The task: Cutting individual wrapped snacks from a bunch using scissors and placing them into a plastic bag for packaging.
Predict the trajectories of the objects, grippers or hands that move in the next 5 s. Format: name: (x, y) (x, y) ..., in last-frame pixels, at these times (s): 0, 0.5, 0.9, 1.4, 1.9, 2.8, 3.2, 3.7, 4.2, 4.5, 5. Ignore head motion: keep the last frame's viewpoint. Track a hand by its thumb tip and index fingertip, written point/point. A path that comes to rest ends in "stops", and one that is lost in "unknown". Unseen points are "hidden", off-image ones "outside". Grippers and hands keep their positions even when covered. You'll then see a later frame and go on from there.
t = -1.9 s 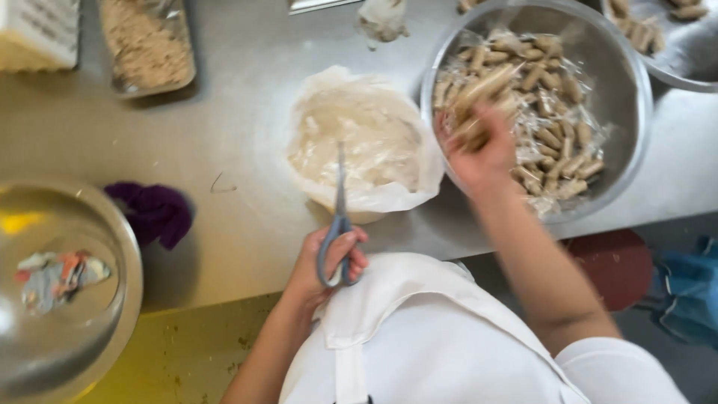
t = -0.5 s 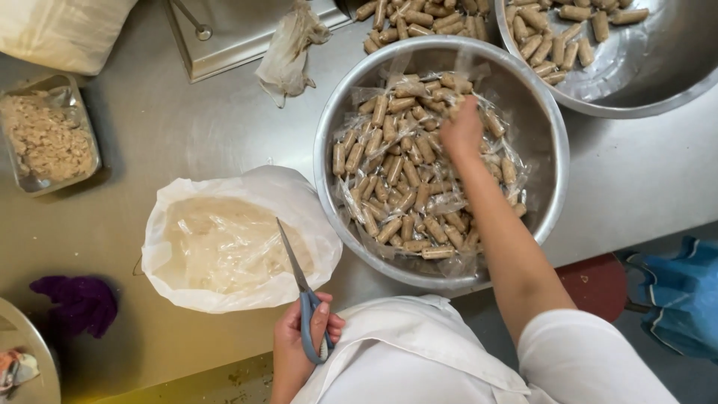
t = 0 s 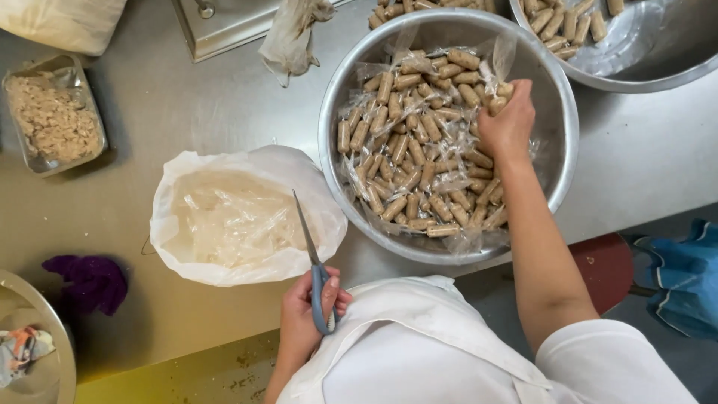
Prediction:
blue-handled scissors: (316, 266) (324, 278) (329, 268) (303, 279) (248, 306) (243, 305) (237, 306) (236, 312) (222, 310) (234, 316) (228, 315)
bunch of wrapped tan snack rolls: (497, 98) (448, 159) (502, 137) (476, 153) (464, 151) (290, 225) (271, 231) (263, 241) (263, 249) (258, 257) (251, 263)
left hand: (337, 279)/(341, 279) (343, 294)/(346, 289) (345, 286)/(349, 283) (321, 298)/(321, 290) (267, 329)/(269, 317) (252, 337)/(247, 339) (245, 345)/(239, 337) (239, 344)/(237, 334) (231, 349)/(230, 345) (231, 350)/(232, 340) (227, 349)/(232, 337)
right hand: (479, 119)/(500, 99) (433, 166)/(447, 153) (496, 162)/(502, 138) (468, 174)/(475, 142) (462, 175)/(472, 149) (289, 258)/(284, 218) (274, 260)/(264, 220) (269, 262)/(257, 231) (273, 269)/(259, 243) (262, 281)/(247, 250) (254, 285)/(216, 233)

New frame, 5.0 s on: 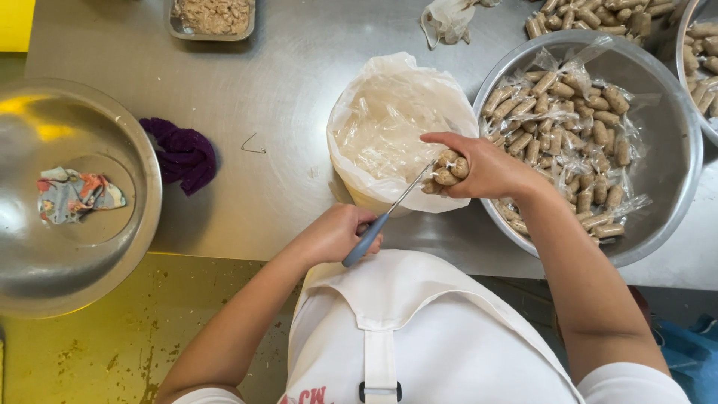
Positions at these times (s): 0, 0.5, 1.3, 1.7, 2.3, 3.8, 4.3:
blue-handled scissors: (386, 215) (441, 221) (427, 205) (424, 201) (429, 212) (409, 203) (423, 202)
bunch of wrapped tan snack rolls: (448, 169) (506, 99) (502, 109) (501, 112) (500, 121) (558, 121) hidden
left hand: (378, 245)/(378, 237) (441, 253)/(443, 265) (435, 230)/(433, 238) (433, 233)/(431, 232) (432, 246)/(430, 243) (418, 223)/(421, 234) (434, 222)/(439, 232)
right hand: (443, 191)/(420, 133) (511, 87)/(506, 78) (509, 98)/(500, 92) (514, 99)/(502, 94) (509, 110)/(502, 100) (597, 111)/(578, 100) (550, 186)/(541, 174)

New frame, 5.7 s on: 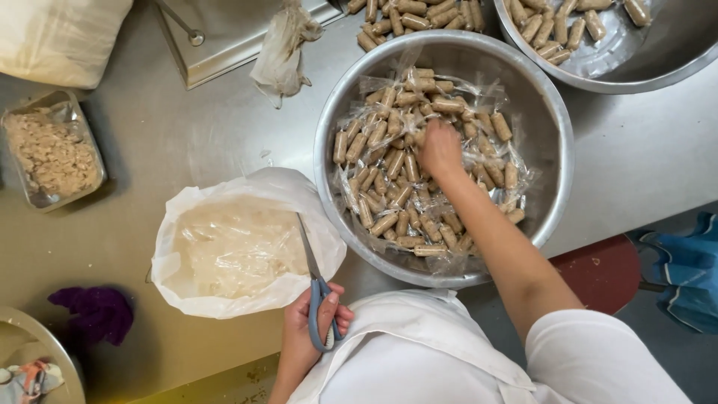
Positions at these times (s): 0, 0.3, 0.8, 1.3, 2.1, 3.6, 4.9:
blue-handled scissors: (316, 282) (321, 279) (315, 276) (312, 291) (244, 345) (222, 341) (224, 347)
bunch of wrapped tan snack rolls: (423, 136) (426, 144) (454, 92) (400, 167) (291, 263) (273, 257) (249, 232)
left hand: (335, 292)/(344, 294) (338, 293)/(346, 294) (335, 289)/(342, 289) (328, 307)/(335, 305) (251, 380)/(240, 376) (228, 373)/(232, 371) (234, 376)/(249, 379)
right hand: (436, 154)/(434, 129) (435, 164)/(434, 129) (456, 112)/(467, 89) (404, 182)/(411, 146) (298, 294)/(279, 258) (284, 249)/(270, 250) (235, 232)/(234, 208)

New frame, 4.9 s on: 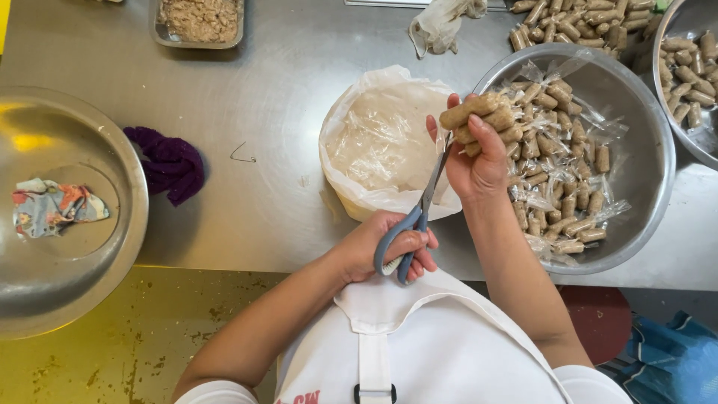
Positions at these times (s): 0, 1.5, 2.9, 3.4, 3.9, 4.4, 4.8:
blue-handled scissors: (422, 210) (401, 206) (380, 197) (438, 198) (463, 201) (460, 208) (461, 216)
bunch of wrapped tan snack rolls: (480, 122) (474, 138) hidden hidden hidden hidden hidden
bunch of wrapped tan snack rolls: hidden hidden hidden (610, 143) (539, 124) (598, 127) (526, 172)
left hand: (430, 237)/(431, 247) (403, 224)/(410, 237) (391, 218)/(391, 220) (454, 217)/(447, 215) (479, 220)/(471, 217) (475, 230)/(467, 223) (474, 237)/(466, 226)
right hand: (473, 115)/(474, 96) (457, 135)/(470, 122) outside (607, 149)/(613, 147) (539, 130)/(557, 110) (577, 131)/(581, 115) (529, 178)/(522, 170)

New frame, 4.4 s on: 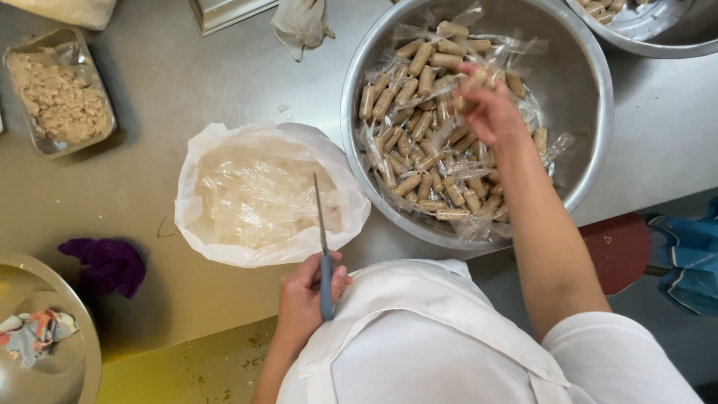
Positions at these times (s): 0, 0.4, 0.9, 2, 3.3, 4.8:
blue-handled scissors: (325, 252) (332, 258) (330, 258) (339, 261) (328, 263) (250, 296)
bunch of wrapped tan snack rolls: (473, 88) (432, 154) (416, 156) (423, 127) (491, 70) (305, 204)
left hand: (344, 273)/(341, 263) (349, 279)/(344, 264) (346, 278)/(339, 265) (352, 283)/(340, 264) (340, 286)/(331, 268) (255, 331)/(249, 325)
right hand: (452, 101)/(453, 79) (435, 160)/(429, 151) (412, 163)/(417, 144) (434, 150)/(419, 129) (474, 87)/(487, 65) (308, 236)/(297, 201)

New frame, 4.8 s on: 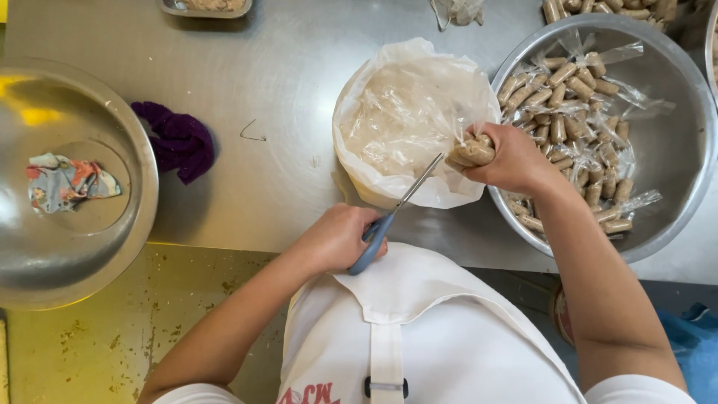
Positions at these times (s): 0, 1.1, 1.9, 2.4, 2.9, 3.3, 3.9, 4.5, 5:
blue-handled scissors: (392, 214) (389, 216) (380, 224) (387, 212) (387, 211) (382, 198) (438, 214) (436, 209) (433, 204)
bunch of wrapped tan snack rolls: (471, 151) (460, 158) (462, 147) (454, 152) (446, 162) (495, 118) (518, 107) (517, 114) (507, 129)
left hand: (389, 248)/(375, 242) (380, 248)/(369, 240) (372, 257)/(366, 250) (382, 246)/(380, 244) (384, 245)/(381, 238) (391, 236)/(397, 235) (444, 241)/(444, 251) (443, 240)/(443, 247) (442, 233)/(444, 241)
right hand: (461, 181)/(459, 146) (473, 176)/(460, 150) (481, 150)/(477, 135) (477, 156)/(469, 138) (463, 172)/(454, 149) (475, 141)/(488, 123) (510, 99)/(501, 85) (504, 97)/(506, 98) (495, 114)/(496, 117)

